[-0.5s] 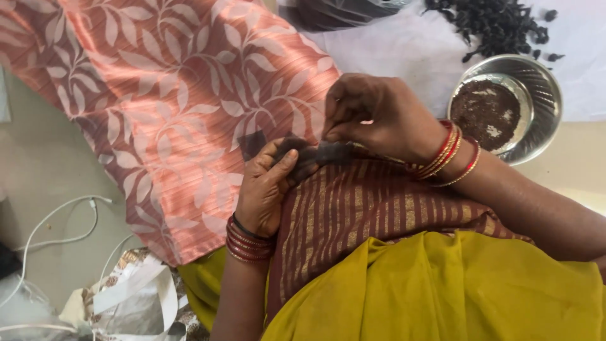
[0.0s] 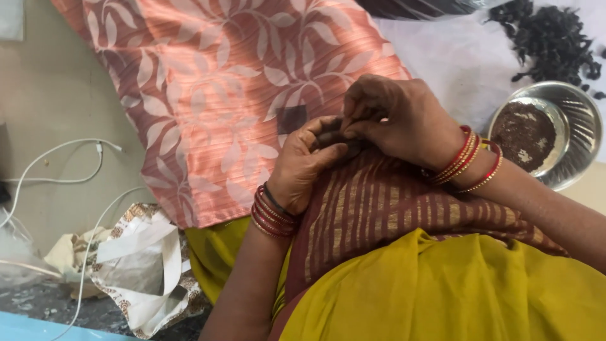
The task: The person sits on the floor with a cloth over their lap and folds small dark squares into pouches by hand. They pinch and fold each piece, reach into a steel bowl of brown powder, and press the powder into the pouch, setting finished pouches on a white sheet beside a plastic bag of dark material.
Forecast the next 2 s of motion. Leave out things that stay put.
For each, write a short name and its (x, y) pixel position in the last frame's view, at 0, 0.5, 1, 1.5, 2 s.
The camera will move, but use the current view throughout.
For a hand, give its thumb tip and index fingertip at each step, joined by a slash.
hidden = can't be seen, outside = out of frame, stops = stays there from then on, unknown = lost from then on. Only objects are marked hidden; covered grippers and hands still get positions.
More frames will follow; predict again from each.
small dark fabric square: (341, 138) (331, 140) (324, 134) (321, 136) (328, 135)
left hand: (342, 145)/(347, 120) (334, 142)/(335, 117) stops
right hand: (352, 130)/(350, 113) (337, 128)/(334, 112) (336, 126)/(329, 109) (334, 127)/(322, 117) (345, 118)/(321, 114)

